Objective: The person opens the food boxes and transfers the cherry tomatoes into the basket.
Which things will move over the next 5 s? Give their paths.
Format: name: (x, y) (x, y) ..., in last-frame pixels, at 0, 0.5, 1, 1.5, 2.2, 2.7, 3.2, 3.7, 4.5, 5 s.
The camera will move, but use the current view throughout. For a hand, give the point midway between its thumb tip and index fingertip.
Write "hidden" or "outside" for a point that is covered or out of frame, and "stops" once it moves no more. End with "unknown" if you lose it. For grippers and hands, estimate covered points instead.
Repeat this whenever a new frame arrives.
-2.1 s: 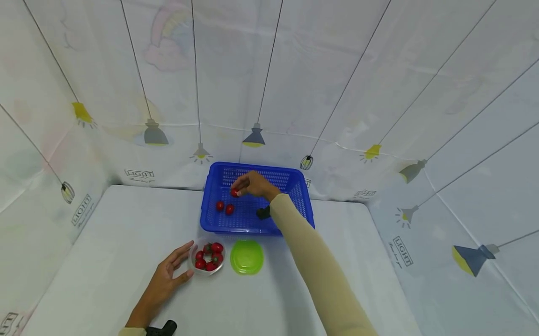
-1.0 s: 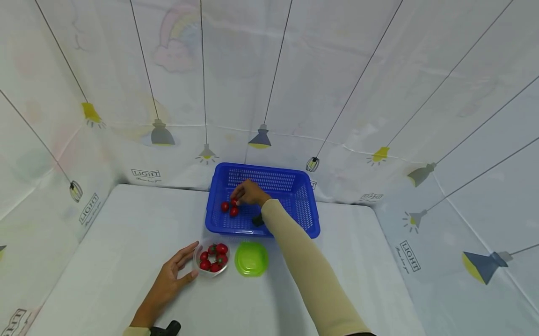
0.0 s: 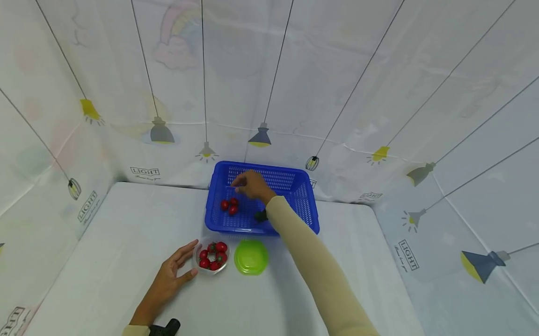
red cherry tomato: (219, 257) (219, 257) (219, 257) (219, 257) (219, 257) (219, 256) (220, 256) (220, 256) (216, 245) (227, 224)
right hand: (243, 188) (239, 179) (235, 200) (233, 224) (230, 241) (227, 248) (224, 249) (218, 251) (224, 243) (234, 223)

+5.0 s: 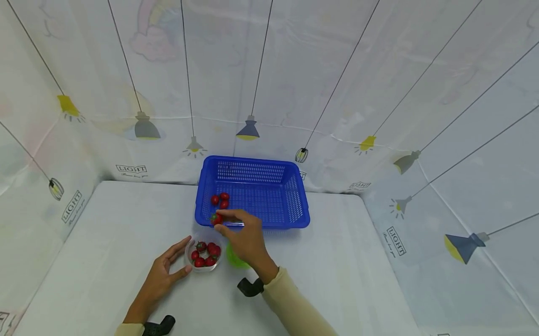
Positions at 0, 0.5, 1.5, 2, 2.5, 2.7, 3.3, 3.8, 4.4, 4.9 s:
red cherry tomato: (216, 219) (225, 203) (232, 198) (231, 193) (234, 197) (234, 198) (232, 201) stops
right hand: (224, 218) (233, 202) (239, 198) (239, 193) (242, 195) (242, 197) (240, 200) (239, 200) (239, 180) (230, 191)

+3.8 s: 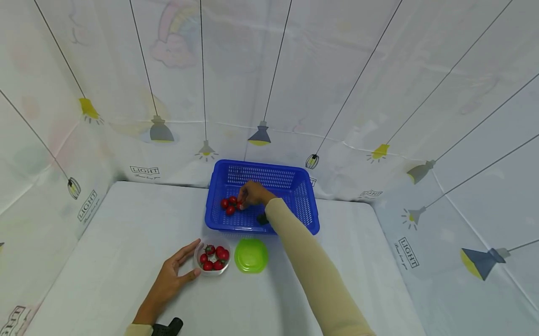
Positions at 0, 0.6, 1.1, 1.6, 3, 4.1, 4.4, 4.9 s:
red cherry tomato: (224, 255) (224, 255) (224, 255) (224, 255) (221, 254) (218, 250) (216, 249) (217, 236)
right hand: (248, 205) (249, 184) (241, 195) (235, 228) (227, 251) (219, 249) (219, 246) (223, 235)

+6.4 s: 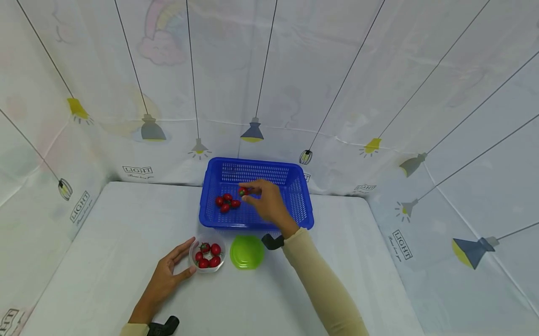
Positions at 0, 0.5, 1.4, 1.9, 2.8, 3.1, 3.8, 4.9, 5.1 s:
right hand: (249, 191) (248, 191) (246, 190) (246, 193) (243, 195) (243, 195) (241, 173) (227, 214) (225, 223)

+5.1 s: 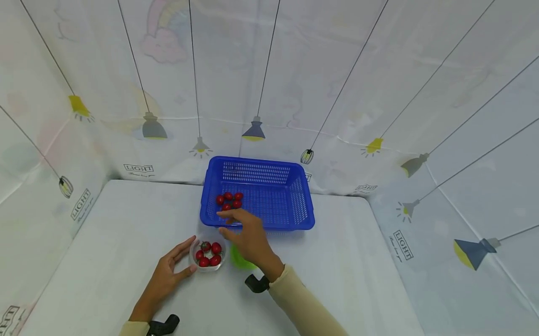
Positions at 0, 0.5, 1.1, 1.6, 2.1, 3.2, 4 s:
red cherry tomato: (205, 246) (205, 246) (205, 246) (206, 247) (204, 248) (208, 241) (216, 231)
right hand: (226, 222) (221, 236) (214, 244) (211, 244) (212, 245) (214, 240) (224, 229)

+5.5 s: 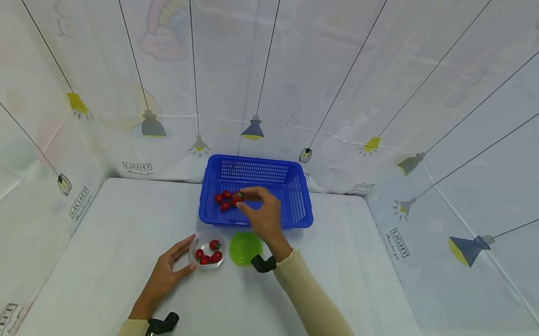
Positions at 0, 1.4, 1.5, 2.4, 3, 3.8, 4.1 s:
red cherry tomato: (237, 198) (247, 182) (247, 182) (247, 190) stops
right hand: (247, 196) (254, 181) (254, 182) (254, 190) stops

